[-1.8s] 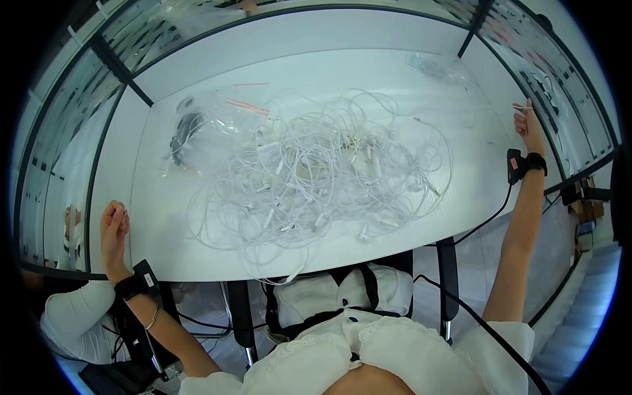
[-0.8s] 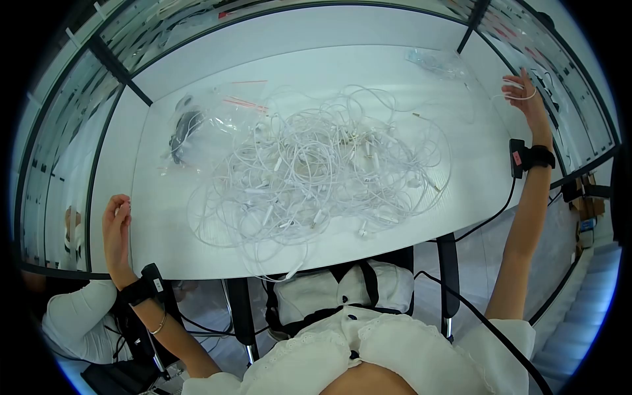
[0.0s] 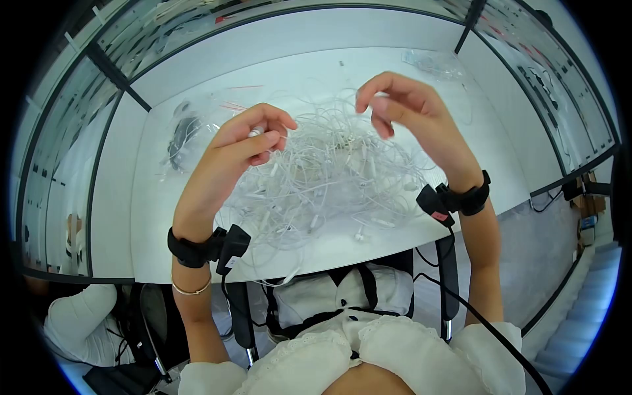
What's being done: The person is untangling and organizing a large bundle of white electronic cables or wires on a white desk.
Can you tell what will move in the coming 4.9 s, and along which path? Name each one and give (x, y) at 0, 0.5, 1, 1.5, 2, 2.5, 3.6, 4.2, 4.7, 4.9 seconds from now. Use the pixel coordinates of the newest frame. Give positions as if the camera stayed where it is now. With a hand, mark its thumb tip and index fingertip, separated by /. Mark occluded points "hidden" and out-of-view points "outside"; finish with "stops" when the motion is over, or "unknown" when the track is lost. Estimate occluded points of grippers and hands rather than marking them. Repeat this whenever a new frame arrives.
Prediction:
white wired earphones: (316, 123) (303, 160) (280, 99) outside (293, 60) (252, 82) (261, 4) (241, 15) (272, 38) (291, 52)
left hand: (275, 136)/(293, 132) (298, 140)/(310, 134) (261, 18)/(275, 30) unknown
right hand: (377, 104)/(363, 108) (337, 181)/(326, 177) (281, 94)/(255, 82) outside/(362, 55) (353, 45)/(372, 75) (288, 47)/(308, 59) (322, 1)/(326, 41) (357, 28)/(372, 57) (381, 56)/(379, 69) (343, 42)/(331, 38)

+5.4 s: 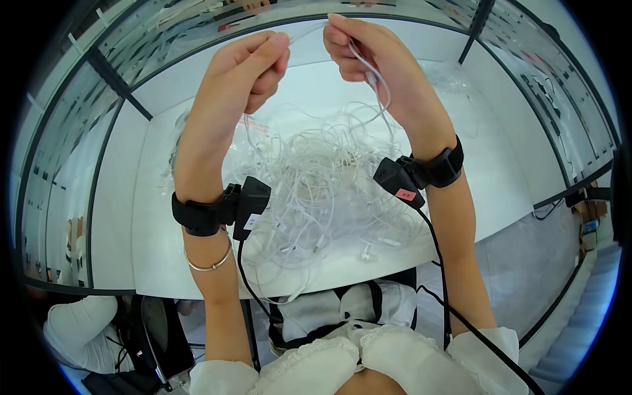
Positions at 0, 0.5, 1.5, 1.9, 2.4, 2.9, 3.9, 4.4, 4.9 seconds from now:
white wired earphones: (321, 28) (347, 30) (360, 60) (372, 77) (375, 67) (276, 34) (335, 53) (360, 33) (383, 51)
left hand: (281, 37)/(274, 69) (349, 47)/(336, 74) (366, 107)/(339, 128) (369, 127)/(337, 141) (363, 105)/(339, 127) (287, 32)/(294, 59) (305, 96)/(274, 118) (319, 62)/(286, 102) (340, 72)/(310, 115)
right hand: (339, 15)/(344, 51) outside/(382, 19) outside outside/(402, 27) outside/(422, 9) (350, 46)/outside outside outside outside

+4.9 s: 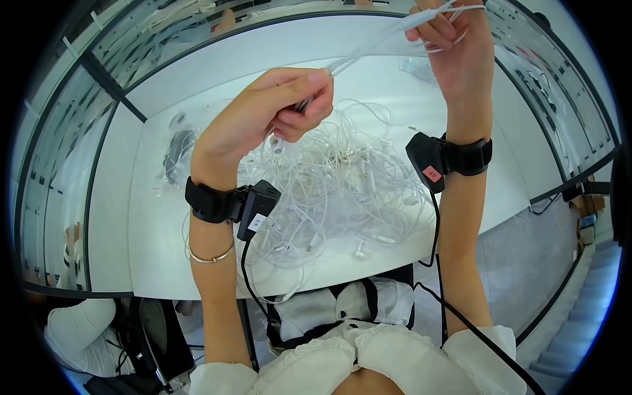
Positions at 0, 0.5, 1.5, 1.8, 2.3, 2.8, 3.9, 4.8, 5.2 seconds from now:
white wired earphones: (370, 46) (376, 53) (361, 57) (351, 56) (337, 43) (344, 48) (247, 66) (264, 76) (281, 84)
left hand: (327, 69)/(298, 112) (335, 86)/(307, 122) (300, 80)/(274, 113) (294, 81)/(268, 112) (293, 77)/(271, 110) (310, 49)/(295, 85) (226, 45)/(233, 54) (238, 50)/(250, 59) (271, 47)/(283, 68)
right hand: outside outside (428, 20)/(419, 17) (426, 29)/(423, 20) outside (382, 22)/(370, 16) (293, 122)/(303, 114) (296, 60)/(311, 61) (294, 86)/(320, 91)

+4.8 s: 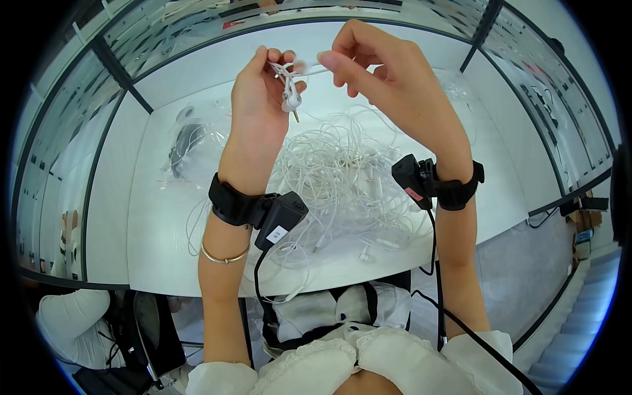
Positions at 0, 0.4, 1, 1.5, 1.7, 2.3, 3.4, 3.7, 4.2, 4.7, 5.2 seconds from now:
white wired earphones: (288, 75) (305, 84) (305, 74) (304, 70) (301, 67) (311, 67) (364, 55) (351, 22) (337, 54) (356, 69) (318, 78)
left hand: (260, 47)/(273, 57) (295, 47)/(306, 69) (291, 38)/(303, 63) (286, 37)/(305, 58) (285, 35)/(303, 56) (299, 36)/(313, 61) (292, 64)/(267, 90) (226, 52)/(208, 85) (241, 47)/(229, 81) (330, 56)/(348, 79) (312, 52)/(331, 54)
right hand: (326, 62)/(339, 65) (322, 88)/(344, 95) (321, 96)/(332, 96) (314, 77)/(316, 88) (318, 70)/(313, 82) (330, 67)/(328, 80) (490, 21)/(476, 23) (521, 51)/(512, 48) (500, 46)/(490, 46) (387, 29)/(382, 42) (333, 112)/(343, 117)

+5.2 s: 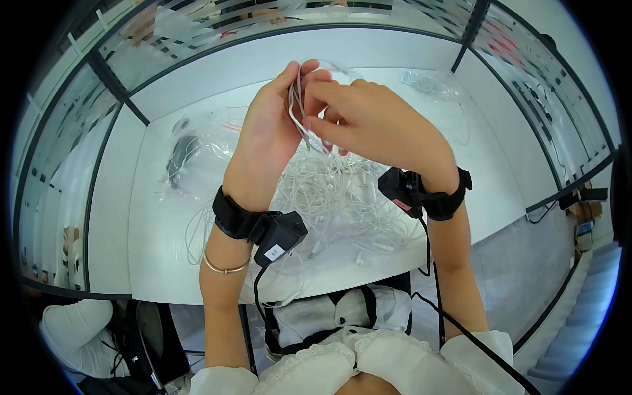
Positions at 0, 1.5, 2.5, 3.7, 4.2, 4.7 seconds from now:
white wired earphones: (304, 89) (375, 78) (378, 81) (374, 66) (355, 69) (326, 29)
left hand: (298, 63)/(316, 64) (326, 101)/(308, 126) unknown
right hand: (319, 121)/(330, 126) (431, 19)/(398, 26) (439, 23)/(418, 26) (361, 44)/(378, 73) (361, 39)/(375, 57) (350, 36)/(353, 41)

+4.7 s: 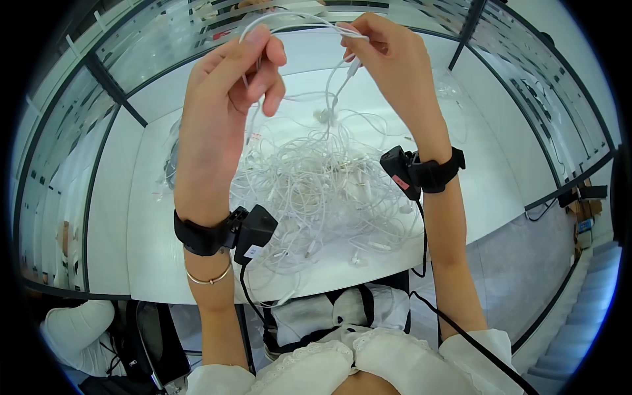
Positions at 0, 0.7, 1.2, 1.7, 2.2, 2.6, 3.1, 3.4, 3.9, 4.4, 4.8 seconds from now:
white wired earphones: (316, 28) (318, 27) (310, 27) (286, 67) (261, 106) (263, 90) (260, 78) (265, 81) (260, 86) (251, 97) (252, 101)
left hand: (254, 31)/(268, 72) (226, 44)/(226, 86) (197, 43)/(201, 64) (220, 32)/(242, 24) (224, 38)/(240, 34) (221, 37)/(240, 33) (220, 41)/(240, 40) (228, 46)/(244, 48) (200, 52)/(206, 56) (192, 58)/(196, 80) (198, 55)/(204, 80)
right hand: (341, 34)/(346, 40) (397, 44)/(398, 62) (399, 38)/(389, 59) (333, 92)/(331, 104) (278, 126)/(280, 121) (276, 115)/(281, 119) (279, 91)/(282, 87) (280, 99)/(284, 96) (279, 98)/(286, 98) (262, 107)/(265, 128) (257, 103)/(254, 123)

